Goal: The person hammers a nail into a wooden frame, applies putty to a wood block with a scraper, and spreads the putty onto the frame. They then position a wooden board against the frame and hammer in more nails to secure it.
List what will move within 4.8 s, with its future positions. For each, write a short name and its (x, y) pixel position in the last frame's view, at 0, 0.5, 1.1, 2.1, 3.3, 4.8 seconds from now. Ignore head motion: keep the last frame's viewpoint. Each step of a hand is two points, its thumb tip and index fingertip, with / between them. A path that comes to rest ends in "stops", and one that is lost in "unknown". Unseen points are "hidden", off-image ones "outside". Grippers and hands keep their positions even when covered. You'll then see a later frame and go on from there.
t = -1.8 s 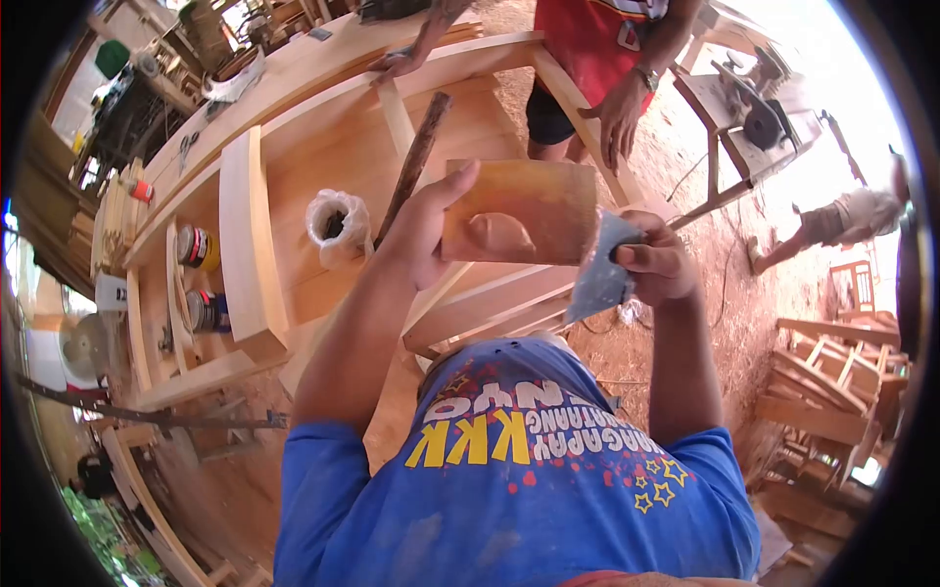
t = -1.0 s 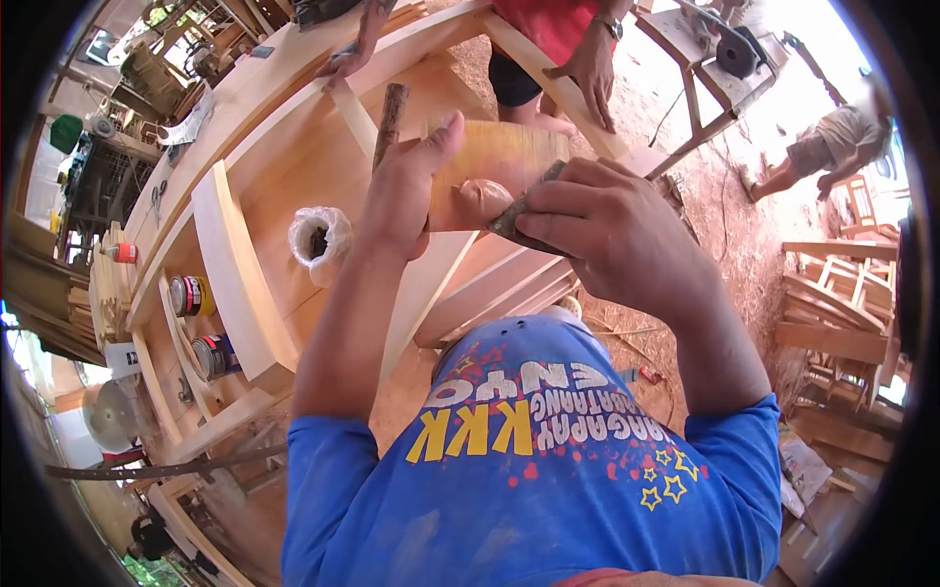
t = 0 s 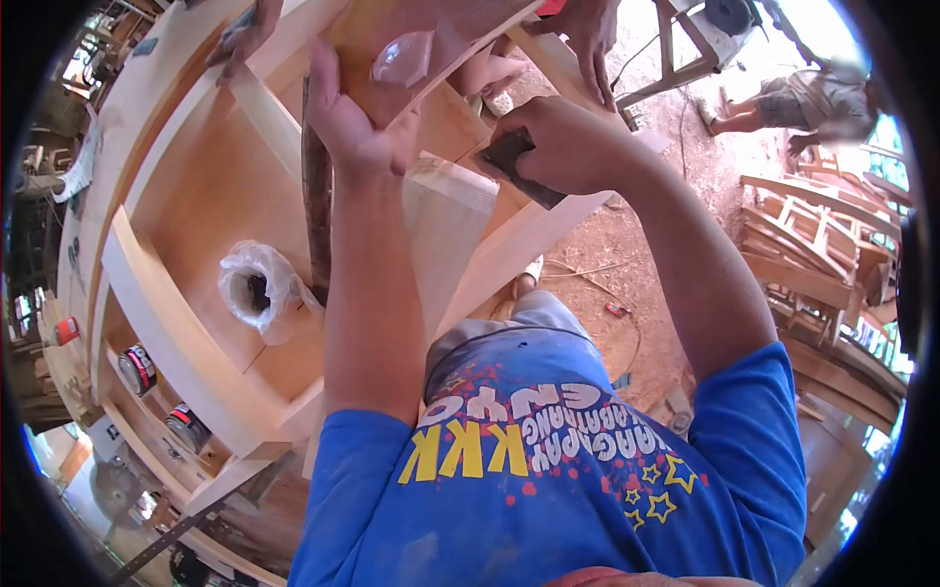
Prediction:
small wooden board with pink putty: (423, 44) (411, 46) (410, 47) (391, 42) (345, 53) (273, 91)
flat metal scraper: (520, 166) (490, 169) (494, 206) (485, 170) (427, 186) (448, 129)
left hand: (301, 46)/(354, 15) (296, 48)/(344, 8) (300, 48)/outside (263, 54)/outside (226, 77)/(278, 9) (184, 109)/(186, 63)
right hand: (530, 164)/(505, 146) (508, 183)/(486, 175) (516, 205)/(482, 194) (489, 175)/(463, 156) (446, 194)/(434, 182) (457, 134)/(436, 111)

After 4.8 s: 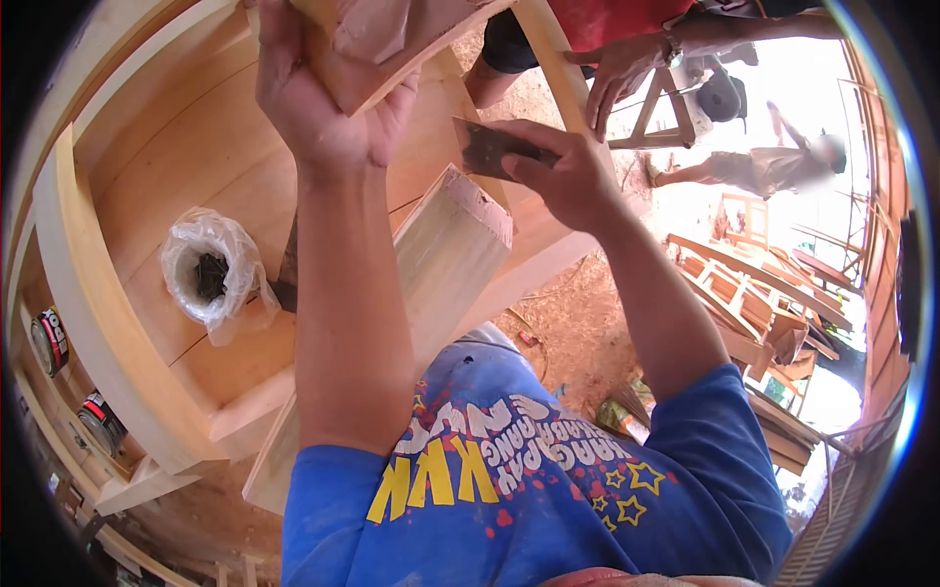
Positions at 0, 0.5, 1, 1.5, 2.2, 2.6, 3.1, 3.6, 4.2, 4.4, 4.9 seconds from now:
small wooden board with pink putty: (385, 32) (368, 30) (372, 14) (359, 9) (397, 14) (414, 25) (417, 27) (410, 38) (445, 32) (469, 25) (467, 11)
flat metal scraper: (496, 151) (502, 181) (499, 195) (517, 165) (530, 162) (536, 197) (553, 217) (537, 252) (529, 234) (547, 247) (445, 200)
left hand: outside (257, 8)/outside (257, 11)/outside (248, 23)/outside (286, 4)/outside outside (330, 2)/outside (309, 4)/outside outside outside outside
right hand: (506, 160)/(489, 128) (511, 202)/(478, 173) (564, 210)/(517, 203) (528, 169)/(480, 164) (526, 166)/(481, 165) (544, 197)/(506, 199) (580, 225)/(538, 215) (567, 274)/(527, 247) (562, 251)/(518, 222) (575, 249)/(525, 221) (488, 221)/(449, 188)

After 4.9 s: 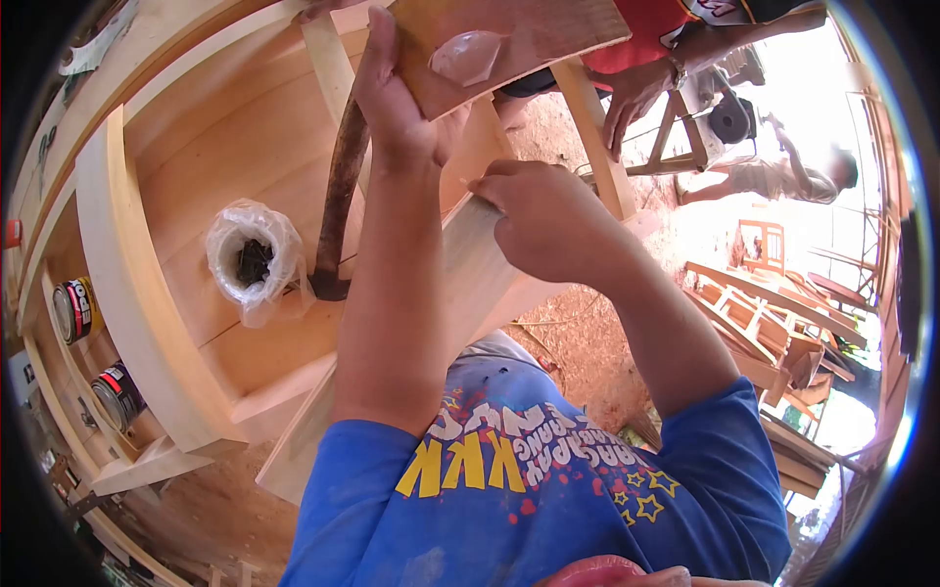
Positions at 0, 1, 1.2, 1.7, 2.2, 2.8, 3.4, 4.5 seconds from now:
small wooden board with pink putty: (499, 41) (544, 53) (556, 117) (396, 287) (141, 436) (147, 408) (147, 398) (147, 398)
flat metal scraper: (482, 195) (629, 350) (631, 366) (612, 344) (261, 427) (131, 344) stops
mitred wooden plank: (458, 286) (458, 286) (458, 286) (458, 286) (458, 286) (458, 286) (371, 375) (367, 343)
claw hammer with wooden handle: (341, 191) (341, 191) (341, 191) (341, 191) (341, 191) (341, 191) (336, 189) (593, 397)
left hand: (368, 13)/outside (445, 23)/(482, 12) (484, 69)/(506, 59) (282, 334)/(327, 263) (114, 451)/(120, 417) (121, 424)/(127, 399) (364, 500)/(313, 461) (432, 375)/(388, 321)
right hand: (516, 217)/(482, 191) (637, 364)/(630, 336) (634, 380)/(635, 354) (628, 356)/(636, 326) (285, 418)/(234, 341) (121, 325)/(119, 300) (335, 204)/(340, 204) (579, 380)/(578, 377)

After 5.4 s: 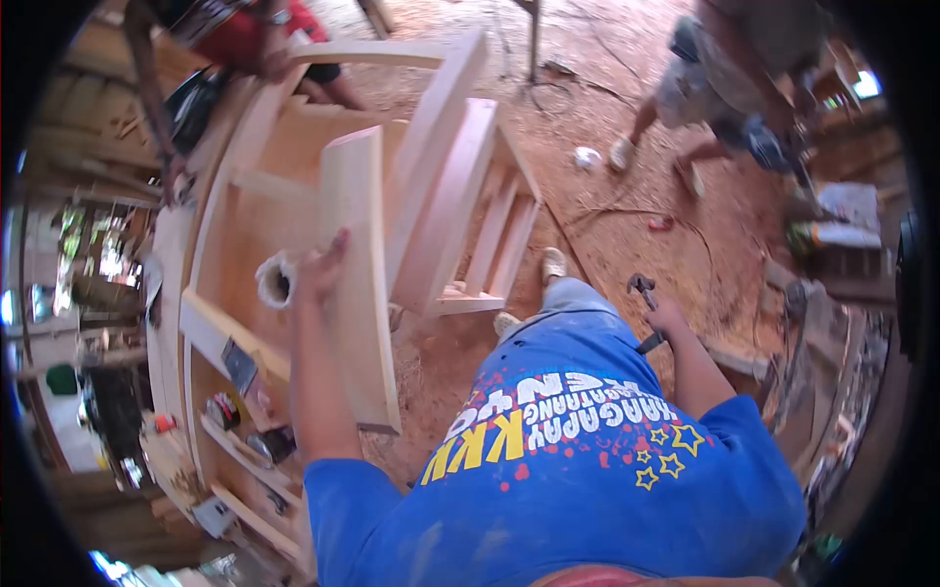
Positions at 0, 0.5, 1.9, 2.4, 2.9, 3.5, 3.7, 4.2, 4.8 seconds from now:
mitred wooden plank: (357, 279) (458, 234) (485, 123) (491, 103) (519, 248) (444, 156) (404, 58) (418, 9) (407, 49)
claw hammer with wooden handle: (655, 308) (636, 207) (647, 129) outside (363, 136) (361, 118) stops
left hand: (345, 232)/(336, 250) (488, 247)/(434, 207) (519, 72)/(482, 45) (514, 39)/(463, 27) (541, 199)/(487, 224) (464, 80)/(413, 62) outside outside/(317, 2) (327, 53)/(349, 49)
right hand: (646, 314)/(656, 313) (624, 217)/(636, 221) (641, 141)/(649, 141) outside (374, 142)/(360, 141) (404, 42)/(375, 79) outside outside (411, 8)/(394, 13)

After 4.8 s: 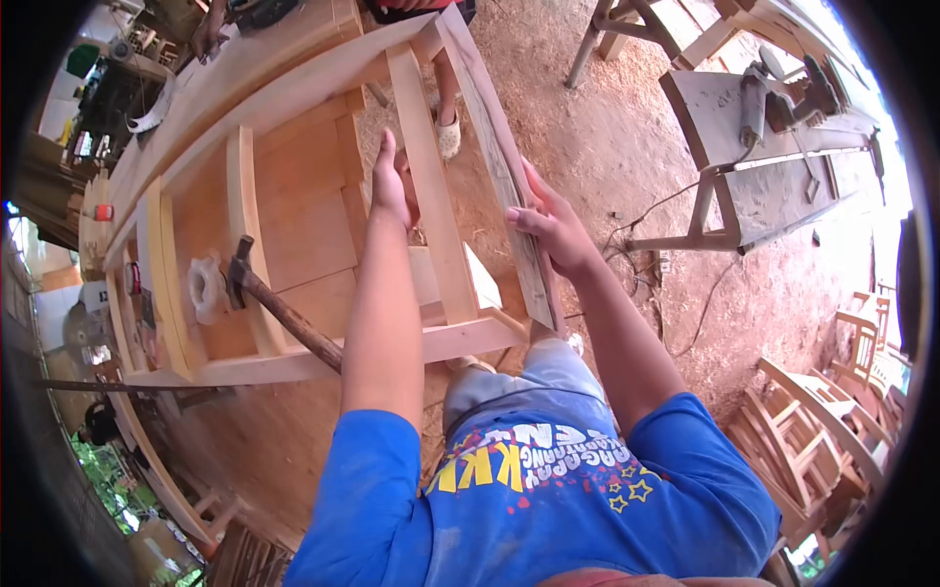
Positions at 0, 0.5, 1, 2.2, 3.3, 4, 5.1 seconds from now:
mitred wooden plank: (507, 183) (501, 208) (510, 233) (500, 253) (505, 249) (472, 160) (491, 249)
claw hammer with wooden handle: (286, 314) (286, 314) (286, 314) (286, 314) (286, 314) (275, 314) (557, 339)
left hand: (385, 131)/(429, 136) (493, 133)/(440, 112) (525, 161)/(500, 120) (493, 162)/(445, 124) (489, 153)/(438, 117) (495, 163)/(428, 124) (490, 161)/(437, 114)
right hand: (513, 215)/(520, 160) (495, 217)/(507, 170) (492, 220)/(502, 178) (526, 329)/(531, 268) (522, 334)/(539, 267) (263, 323)/(269, 293) (530, 340)/(538, 318)

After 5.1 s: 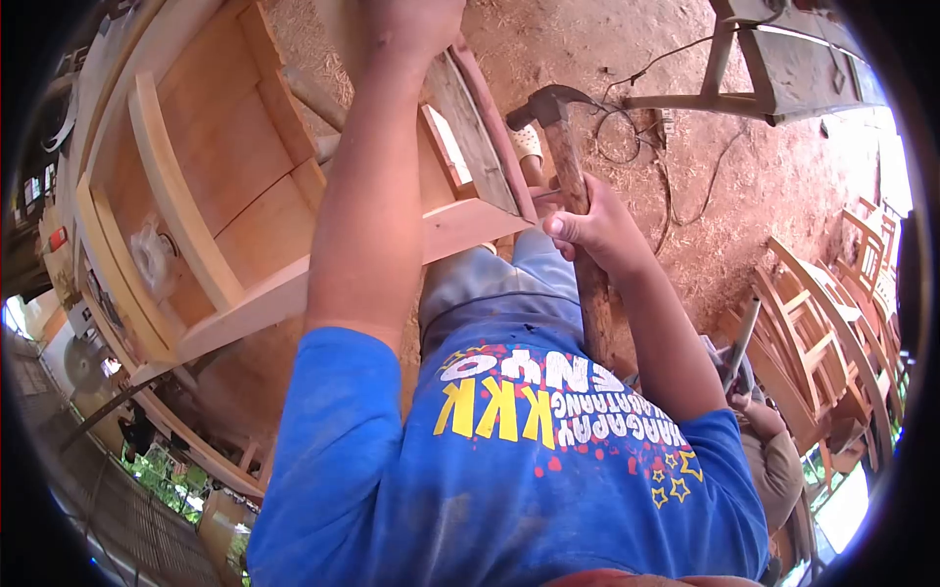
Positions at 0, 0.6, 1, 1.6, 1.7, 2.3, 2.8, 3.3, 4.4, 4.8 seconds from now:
claw hammer with wooden handle: (577, 220) (556, 215) (683, 247) (620, 275) (614, 280) (652, 264) (592, 247) (555, 231) (555, 236) (611, 248)
left hand: outside outside outside outside outside outside outside outside (476, 6)/outside (467, 1)/outside
right hand: (539, 226)/(544, 190) (518, 225)/(528, 191) (677, 242)/(666, 233) (616, 305)/(633, 268) (609, 307)/(623, 268) (634, 283)/(657, 232) (565, 229)/(590, 157) (515, 228)/(547, 149) (520, 228)/(538, 164) (582, 238)/(612, 172)

